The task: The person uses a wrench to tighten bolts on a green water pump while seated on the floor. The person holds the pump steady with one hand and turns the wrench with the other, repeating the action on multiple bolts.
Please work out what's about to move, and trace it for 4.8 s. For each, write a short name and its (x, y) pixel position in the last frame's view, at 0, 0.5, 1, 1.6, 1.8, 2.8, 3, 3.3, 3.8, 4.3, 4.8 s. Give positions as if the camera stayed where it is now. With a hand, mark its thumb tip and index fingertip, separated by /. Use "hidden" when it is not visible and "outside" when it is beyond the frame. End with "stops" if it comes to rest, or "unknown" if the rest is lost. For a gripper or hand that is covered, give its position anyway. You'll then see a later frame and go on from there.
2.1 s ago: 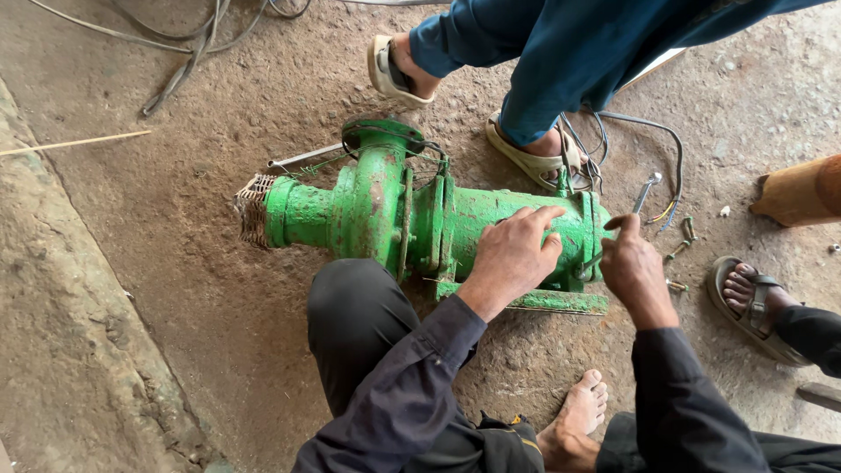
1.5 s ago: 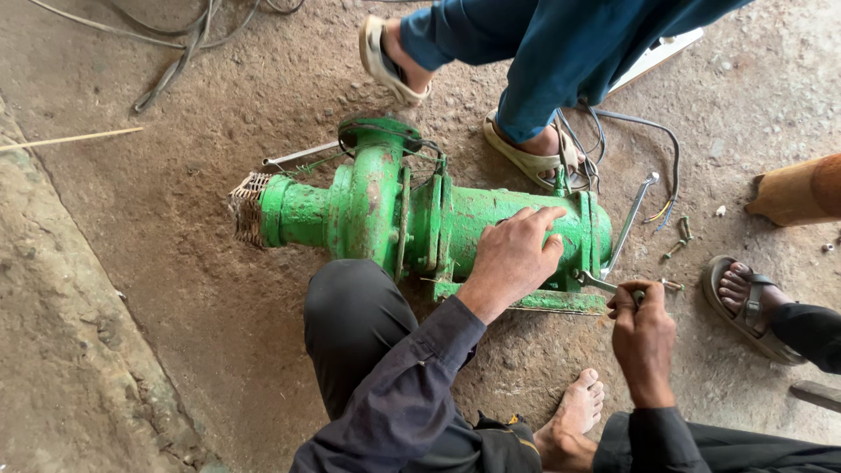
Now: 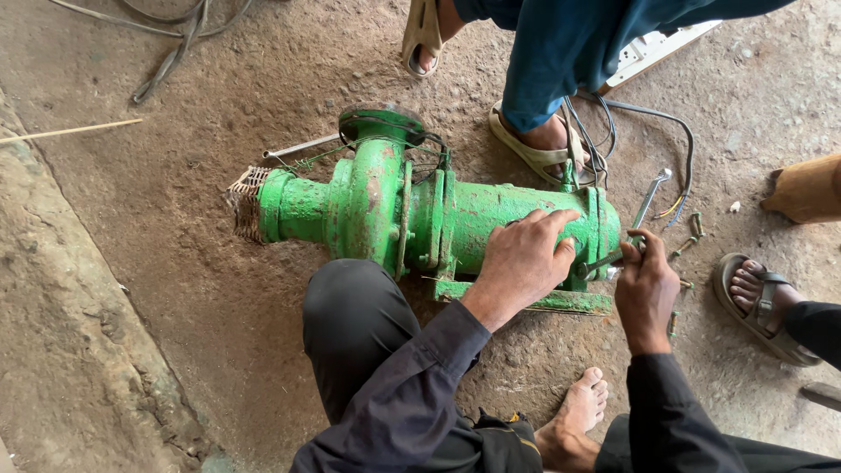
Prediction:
small steel wrench: (614, 256) (604, 243) (596, 236) (585, 242) (596, 218) (618, 312) (614, 311) (606, 314) (595, 316) (618, 283) (608, 257)
right hand: (630, 243)/(634, 234) (609, 215)/(611, 212) (596, 218)/(600, 218) (548, 246)/(555, 239) (587, 210)/(596, 217) (634, 320)/(639, 318) (625, 320)/(632, 317) (610, 327)/(617, 321) (598, 332)/(606, 323) (625, 281)/(633, 274) (621, 242)/(627, 233)

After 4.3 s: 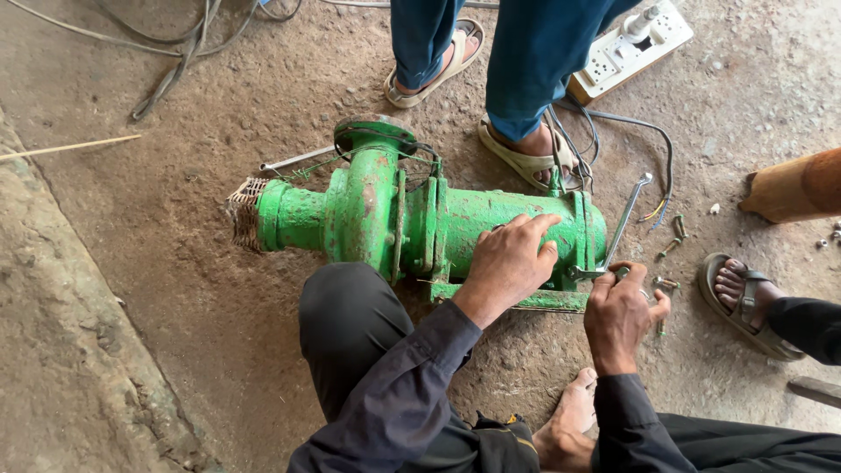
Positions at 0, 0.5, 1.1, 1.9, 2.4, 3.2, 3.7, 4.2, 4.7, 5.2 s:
small steel wrench: (605, 275) (595, 251) (582, 233) (590, 240) (590, 239) (610, 290) (593, 307) (580, 309) (588, 306) (594, 247)
right hand: (611, 272)/(619, 265) (606, 236)/(612, 228) (582, 218)/(580, 205) (592, 215)/(598, 202) (597, 210)/(608, 207) (628, 290)/(639, 289) (598, 319)/(607, 317) (580, 324)/(587, 307) (589, 315)/(593, 302) (602, 224)/(611, 219)

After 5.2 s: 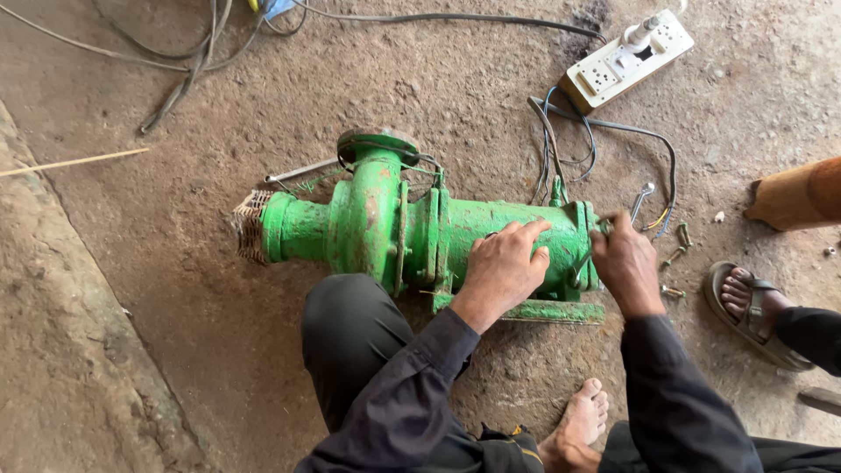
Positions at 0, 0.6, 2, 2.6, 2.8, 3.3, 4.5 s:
small steel wrench: (590, 251) (593, 306) (598, 259) (580, 245) (580, 242) (577, 235) (591, 306)
right hand: (597, 228)/(607, 223) (602, 318)/(603, 307) (595, 250)/(606, 244) (577, 220)/(590, 209) (576, 222)/(588, 213) (596, 206)/(596, 210) (596, 314)/(604, 311)

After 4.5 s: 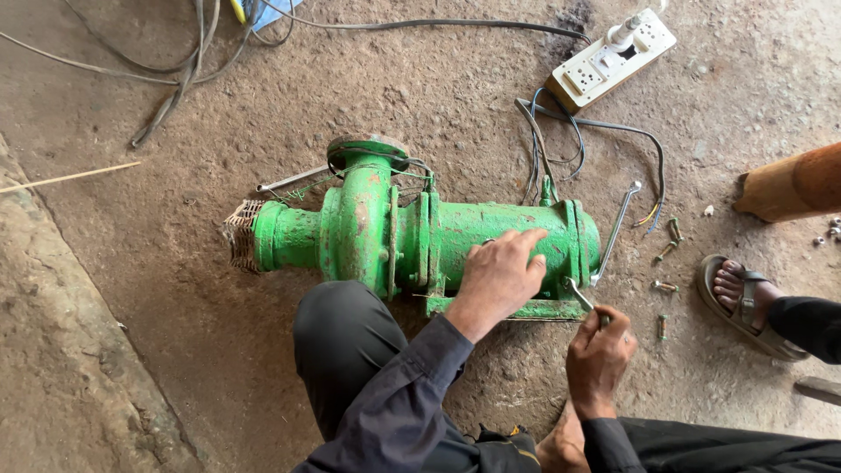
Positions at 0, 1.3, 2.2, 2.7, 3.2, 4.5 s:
small steel wrench: (589, 305) (579, 239) (602, 303) (597, 276) (586, 258) (581, 245)
right hand: (594, 312)/(601, 310) (587, 211)/(591, 209) (610, 304)/(620, 301) (596, 274)/(603, 271) (591, 242)/(596, 238) (582, 233)/(581, 228)

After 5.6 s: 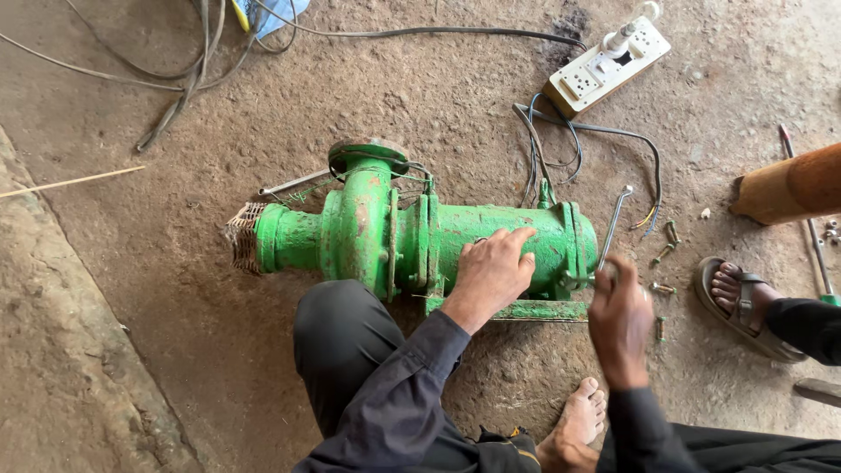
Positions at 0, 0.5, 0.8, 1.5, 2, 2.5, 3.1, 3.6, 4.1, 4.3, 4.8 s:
small steel wrench: (597, 277) (591, 301) (588, 292) (569, 248) (549, 246) (596, 288) (588, 262) (570, 248) stops
right hand: (601, 272)/(611, 260) (595, 299)/(600, 295) (587, 284)/(594, 282) (565, 222)/(567, 220) (551, 224)/(546, 216) (606, 282)/(613, 270) (592, 251)/(594, 246) (565, 217)/(559, 212) (572, 222)/(567, 218) (569, 223)/(565, 221) (572, 225)/(575, 216)

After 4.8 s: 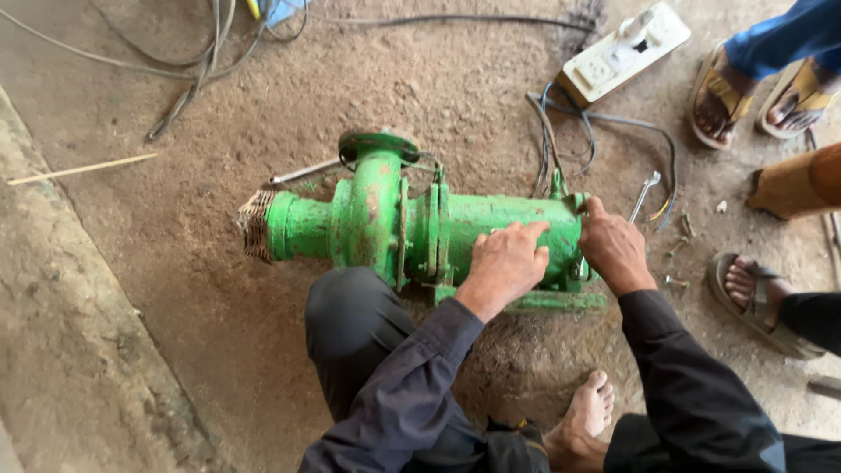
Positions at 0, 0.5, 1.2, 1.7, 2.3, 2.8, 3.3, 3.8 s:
small steel wrench: (582, 243) (580, 245) (573, 241) (563, 236) (601, 291) (585, 302) (595, 262) (581, 243)
right hand: (585, 217)/(587, 207) (582, 216)/(582, 210) (582, 217)/(583, 208) (586, 212)/(588, 206) (601, 295)/(612, 292) (581, 316)/(587, 311) (597, 254)/(604, 249) (579, 217)/(582, 209)

